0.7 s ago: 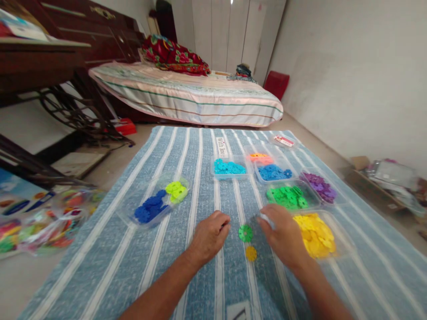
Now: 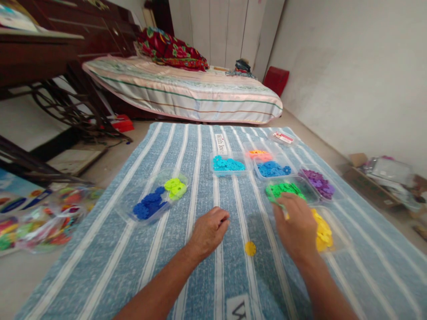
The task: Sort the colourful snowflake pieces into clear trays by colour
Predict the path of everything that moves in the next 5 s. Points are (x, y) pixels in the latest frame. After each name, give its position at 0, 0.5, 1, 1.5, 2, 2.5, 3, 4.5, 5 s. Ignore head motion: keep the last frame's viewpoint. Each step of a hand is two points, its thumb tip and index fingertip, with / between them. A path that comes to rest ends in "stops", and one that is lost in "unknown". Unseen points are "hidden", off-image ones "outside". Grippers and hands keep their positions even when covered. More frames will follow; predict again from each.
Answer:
yellow snowflake piece: (250, 248) (248, 245) (298, 221) hidden hidden hidden hidden hidden hidden
clear tray of yellow pieces: (324, 231) (324, 231) (324, 231) (308, 226) (307, 232) (306, 229) (303, 227) hidden hidden
clear tray of navy and lime pieces: (157, 198) (157, 198) (157, 198) (157, 198) (157, 198) (172, 199) (232, 193) (225, 199) (225, 199)
large clear lid with red label: (283, 137) (283, 137) (283, 137) (283, 137) (283, 137) (283, 137) (283, 137) (275, 136) (274, 135)
left hand: (227, 222)/(228, 225) (227, 220)/(228, 223) (225, 219)/(226, 223) (224, 218)/(225, 224) (124, 205)/(112, 203) (143, 207)/(138, 204) (217, 187)/(212, 180) unknown
right hand: (274, 207)/(272, 205) (253, 247)/(246, 243) (300, 223)/(297, 224) (323, 217)/(322, 210) (330, 221)/(327, 217) (328, 221)/(324, 214) (324, 221)/(317, 213) (283, 137)/(286, 138) (283, 130)/(283, 130)

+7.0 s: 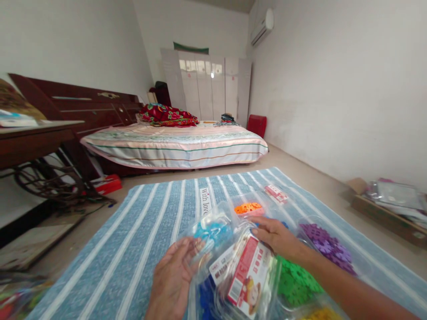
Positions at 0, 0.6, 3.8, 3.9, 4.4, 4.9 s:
large clear lid with red label: (250, 274) (353, 263) hidden hidden hidden (381, 297)
clear lid with brown label: (225, 264) (321, 239) hidden hidden hidden (347, 267)
plain clear lid: (210, 240) (233, 226) hidden hidden hidden (255, 200)
left hand: (192, 244)/(191, 242) (208, 216)/(207, 219) unknown
right hand: (251, 232)/(242, 226) (341, 234)/(328, 225) unknown

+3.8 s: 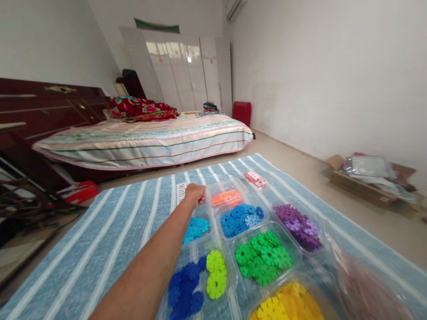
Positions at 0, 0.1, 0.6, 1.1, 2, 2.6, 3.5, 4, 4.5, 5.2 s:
large clear lid with red label: hidden hidden hidden (337, 271) (291, 304) outside outside outside outside hidden
clear lid with brown label: hidden hidden hidden (310, 248) (267, 271) (234, 252) (265, 250) (266, 249) (263, 250) (261, 252)

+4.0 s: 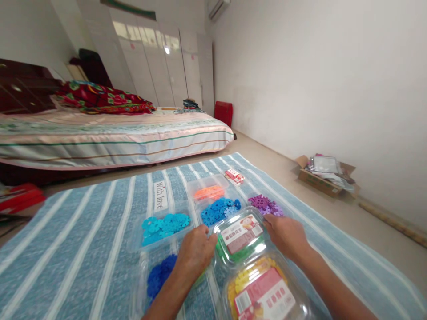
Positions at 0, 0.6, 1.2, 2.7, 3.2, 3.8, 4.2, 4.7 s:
clear lid with red label: (234, 176) (234, 176) (229, 175) (262, 208) stops
clear lid with red and white label: hidden hidden hidden (230, 178) (233, 180) (235, 176) (232, 177) (216, 206)
right hand: (267, 222)/(268, 227) (266, 220)/(268, 225) (229, 186)/(234, 172) (230, 181)/(233, 178) (233, 183)/(235, 181) (232, 179)/(234, 172) (235, 188)/(228, 168) (229, 222)/(208, 196)

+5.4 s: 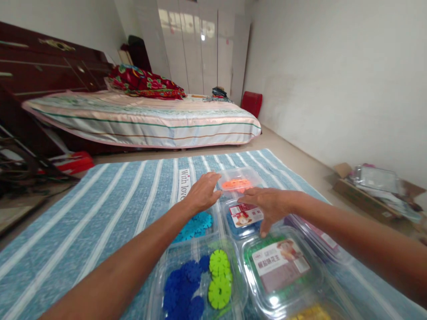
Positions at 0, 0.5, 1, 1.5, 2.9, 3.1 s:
large clear lid with red label: hidden outside outside outside outside (313, 247)
left hand: (220, 193)/(221, 177) (215, 215)/(217, 206) (174, 246)/(167, 226) (175, 255)/(177, 236) (207, 267)/(206, 252) (238, 273)/(236, 262)
right hand: (263, 239)/(237, 203) (259, 209)/(250, 190) (326, 278)/(308, 254) outside outside/(326, 306) (363, 260)/(355, 248)

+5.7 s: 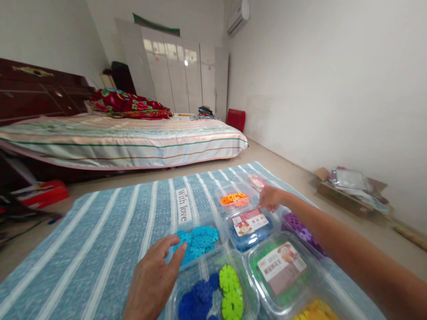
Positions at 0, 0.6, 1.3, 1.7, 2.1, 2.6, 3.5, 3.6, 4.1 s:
clear lid with brown label: (282, 268) (282, 268) (283, 266) (281, 263) (276, 221) (257, 186) stops
left hand: (183, 244)/(180, 241) (182, 244)/(178, 243) (181, 244)/(178, 242) (191, 260)/(187, 252) (195, 264)/(195, 276) (191, 255)/(191, 269) outside outside outside

